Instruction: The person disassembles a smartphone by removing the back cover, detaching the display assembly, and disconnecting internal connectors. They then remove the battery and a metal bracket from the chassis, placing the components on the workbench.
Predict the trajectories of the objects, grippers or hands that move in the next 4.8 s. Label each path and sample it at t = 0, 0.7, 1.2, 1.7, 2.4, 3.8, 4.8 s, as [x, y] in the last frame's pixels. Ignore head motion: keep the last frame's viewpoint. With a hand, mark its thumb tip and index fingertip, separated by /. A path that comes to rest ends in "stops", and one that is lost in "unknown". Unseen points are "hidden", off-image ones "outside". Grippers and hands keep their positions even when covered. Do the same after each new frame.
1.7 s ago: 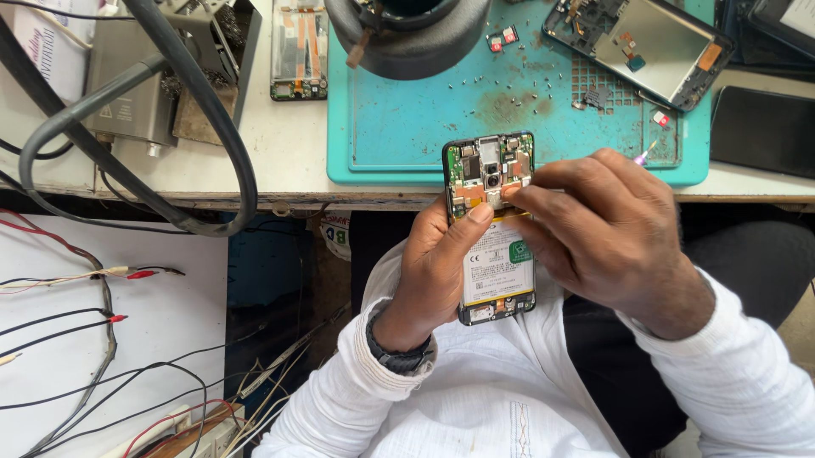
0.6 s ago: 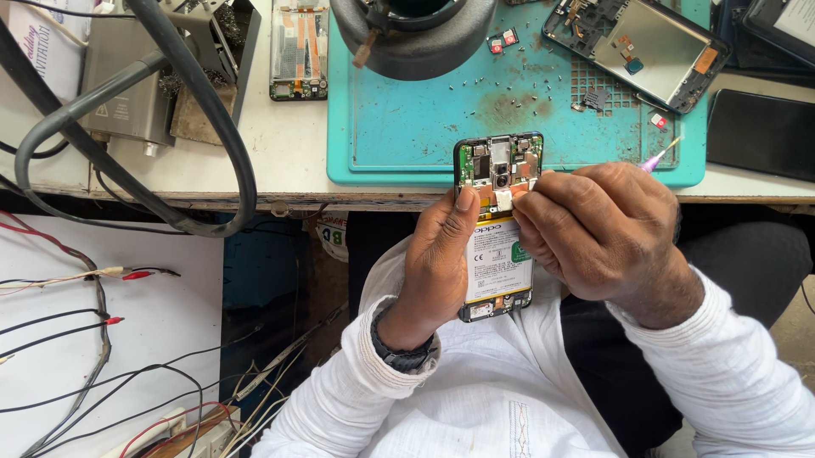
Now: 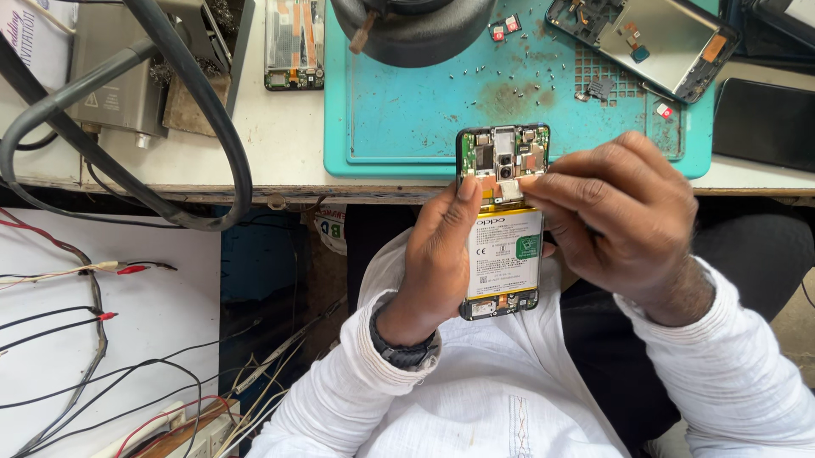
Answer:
open smartphone chassis: [502, 223] [507, 223] [493, 225] [495, 216] [508, 216] [512, 222] [507, 203]
white phone battery with yellow edges: [504, 253] [507, 253] [497, 250] [499, 245] [505, 248] [511, 250] [518, 232]
small metal bracket: [511, 191] [532, 180] [742, 18] hidden hidden hidden hidden
purple precision screwdriver: [638, 185] [620, 212] outside [732, 137] [606, 235] [608, 236] [588, 252]
left hand: [464, 185]/[521, 181] [464, 177]/[537, 166] [492, 217]/[526, 167] [490, 221]/[525, 156] [451, 209]/[533, 178] [458, 199]/[527, 189] [448, 197]/[528, 155]
right hand: [526, 196]/[535, 177] [553, 180]/[560, 170] [758, 38]/[757, 27] [729, 44]/[738, 19] [536, 207]/[549, 189] [543, 218]/[565, 199] [539, 212]/[557, 192]

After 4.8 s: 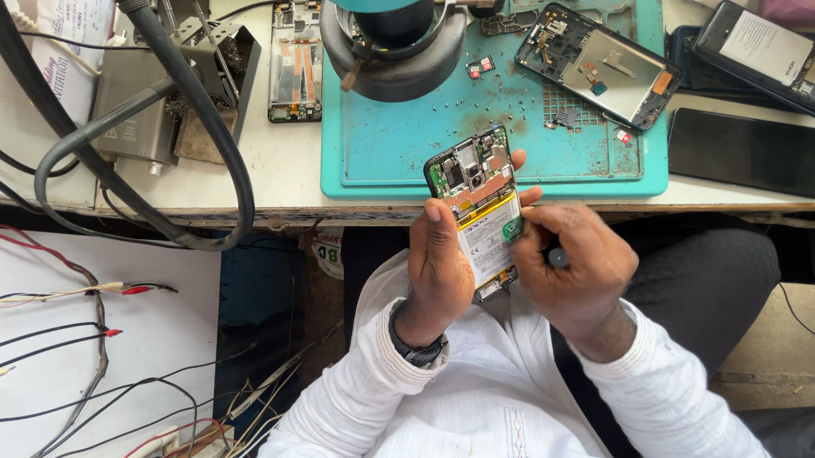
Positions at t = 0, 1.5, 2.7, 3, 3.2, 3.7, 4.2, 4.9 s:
open smartphone chassis: [481, 214] [482, 214] [470, 210] [500, 200] [508, 188] [528, 171] [532, 162] [522, 280]
white phone battery with yellow edges: [492, 239] [497, 242] [487, 236] [507, 229] [513, 213] [531, 197] [537, 187] [528, 262]
purple precision screwdriver: [558, 257] [582, 244] [575, 236] [567, 252] [574, 246] [585, 257] [596, 251] [570, 279]
left hand: [428, 209]/[499, 173] [429, 214]/[510, 176] [457, 189]/[493, 159] [487, 174]/[525, 140] [442, 134]/[534, 117] [445, 97]/[563, 102] [450, 95]/[558, 93] [479, 236]/[573, 250]
right hand: [513, 223]/[527, 204] [549, 212]/[562, 216] [538, 234]/[532, 225] [529, 256]/[520, 243] [545, 245]/[538, 234] [623, 225]/[551, 226] [579, 251]/[544, 223] [567, 211]/[573, 199]

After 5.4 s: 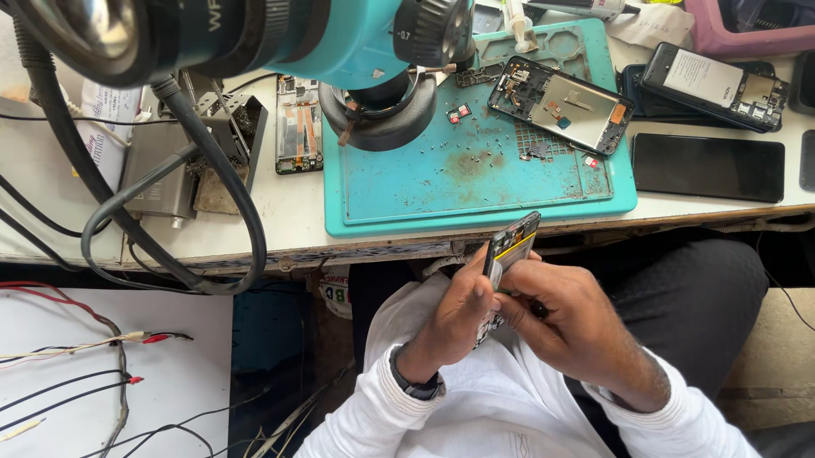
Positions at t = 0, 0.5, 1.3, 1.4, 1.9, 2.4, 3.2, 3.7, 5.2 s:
open smartphone chassis: [504, 277] [510, 292] [511, 292] [516, 287] [533, 270] [538, 265] [540, 276] [514, 231] [517, 229]
white phone battery with yellow edges: [512, 263] [513, 276] [514, 279] [520, 273] [536, 258] [544, 251] [545, 265] [514, 215] [518, 216]
purple precision screwdriver: [539, 309] [547, 302] [560, 291] [561, 290] [572, 291] [583, 293] [575, 304] hidden [575, 277]
left hand: [477, 285]/[532, 250] [480, 290]/[541, 272] [483, 290]/[526, 255] [521, 314]/[521, 254] [512, 290]/[510, 246] [514, 283]/[501, 274] [505, 293]/[493, 286] [463, 238]/[462, 232] [470, 240]/[467, 231]
right hand: [496, 306]/[504, 298] [494, 318]/[503, 322] [508, 299]/[507, 301] [518, 292]/[509, 293] [531, 278]/[522, 274] [536, 278]/[531, 273] [522, 294]/[530, 288] [568, 261]/[558, 250] [548, 273]/[532, 262]

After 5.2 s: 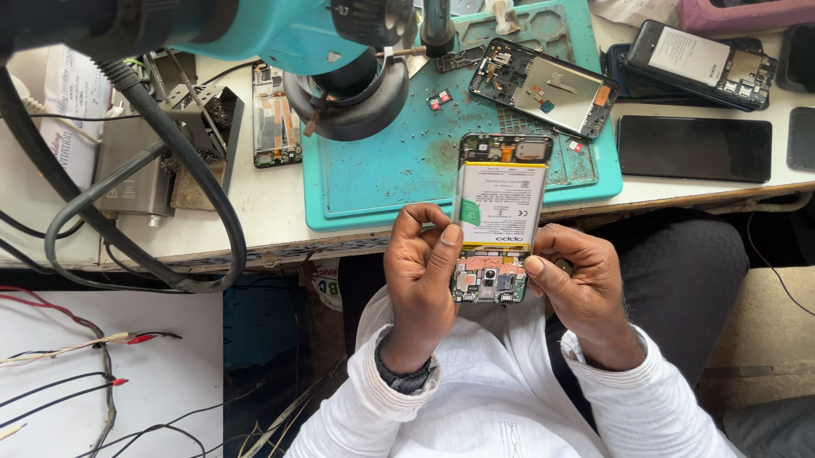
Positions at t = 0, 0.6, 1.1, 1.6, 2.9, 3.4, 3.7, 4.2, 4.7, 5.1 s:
open smartphone chassis: [500, 219] [482, 243] [467, 241] [472, 289] [467, 285] [457, 290] [454, 291] [453, 293] [439, 285] [461, 245]
white phone battery with yellow edges: [500, 205] [481, 227] [467, 229] [478, 284] [474, 272] [462, 281] [458, 283] [458, 285] [446, 283] [475, 232]
left hand: [451, 232]/[448, 222] [434, 227]/[485, 199] [424, 230]/[492, 199] [450, 304]/[491, 265] [439, 293]/[488, 245] [415, 287]/[481, 237] [415, 293]/[477, 237] [416, 294]/[477, 240] [449, 304]/[454, 224] [471, 279]/[470, 187]
right hand: [533, 262]/[518, 252] [528, 273]/[513, 269] [511, 277]/[511, 265] [461, 325]/[470, 333] [453, 319]/[472, 306] [441, 325]/[471, 334] [445, 329]/[471, 336] [446, 333]/[483, 337] [445, 333]/[464, 313] [478, 246]/[488, 265]

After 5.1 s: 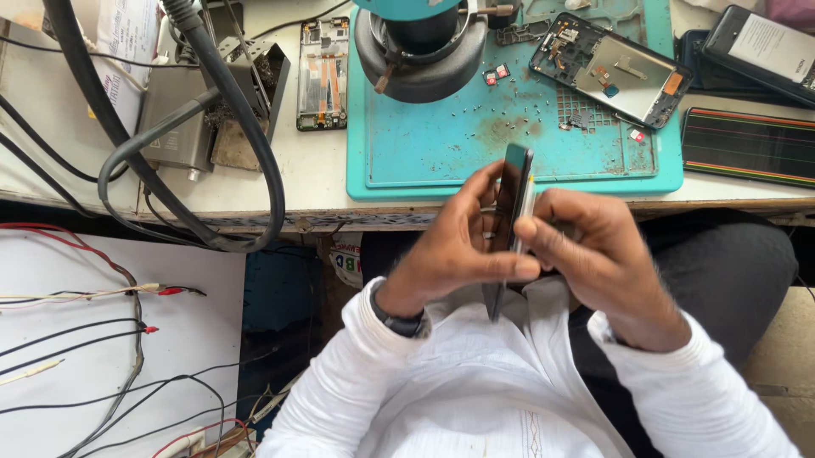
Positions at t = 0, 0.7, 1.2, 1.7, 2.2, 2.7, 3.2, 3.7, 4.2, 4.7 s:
open smartphone chassis: [507, 229] [511, 191] [506, 192] [501, 194] [504, 216] [488, 231] [492, 233] [445, 200] [488, 225] [492, 244]
white phone battery with yellow edges: [523, 216] [529, 178] [525, 177] [520, 177] [518, 212] [498, 228] [504, 219] [511, 317] [598, 188] [560, 192]
left hand: [519, 264]/[519, 169] [523, 210]/[540, 140] [517, 208]/[533, 134] [507, 209]/[534, 135] [508, 226]/[526, 154] [505, 248]/[518, 182] [501, 226]/[524, 182] [424, 173]/[494, 151] [461, 181]/[527, 162] [496, 205]/[533, 173]
right hand: [526, 231]/[533, 252] [543, 185]/[536, 204] [543, 184]/[539, 206] [540, 188]/[532, 208] [513, 233]/[513, 231] [478, 272]/[490, 260] [490, 254]/[483, 246] [518, 290]/[527, 285] [627, 179]/[650, 190] [601, 167]/[582, 141]

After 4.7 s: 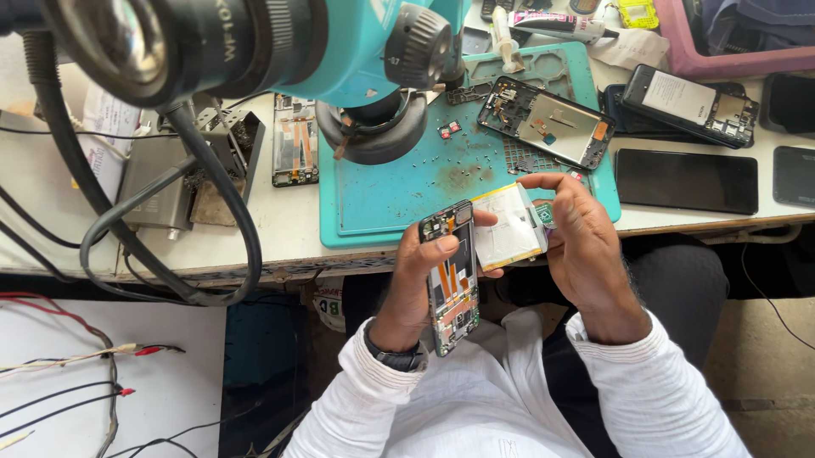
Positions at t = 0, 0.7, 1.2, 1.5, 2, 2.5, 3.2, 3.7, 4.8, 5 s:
open smartphone chassis: [451, 277] [448, 285] [459, 295] [445, 299] [445, 318] [439, 307] [349, 302] [341, 293] [324, 285] [321, 307]
white phone battery with yellow edges: [507, 226] [492, 237] [497, 236] [620, 205] [606, 114] [539, 98] [419, 211] [374, 204] [378, 207] [377, 198]
purple precision screwdriver: hidden hidden hidden hidden hidden [659, 93] [547, 147] [467, 186] [477, 180] [476, 160]
left hand: [449, 242]/[483, 212] [473, 286]/[480, 239] [466, 277]/[472, 230] [399, 253]/[463, 229] [397, 265]/[471, 246] [383, 256]/[465, 232] [317, 282]/[361, 230] [355, 280]/[355, 229] [345, 263]/[354, 203] [320, 286]/[335, 224]
right hand: [540, 203]/[523, 182] [494, 253]/[497, 229] [503, 248]/[512, 239] [635, 222]/[644, 217] [634, 130]/[633, 123] [557, 118]/[554, 110] [430, 188]/[429, 171] [395, 229]/[378, 214] [393, 237]/[376, 187] [393, 232]/[380, 170]

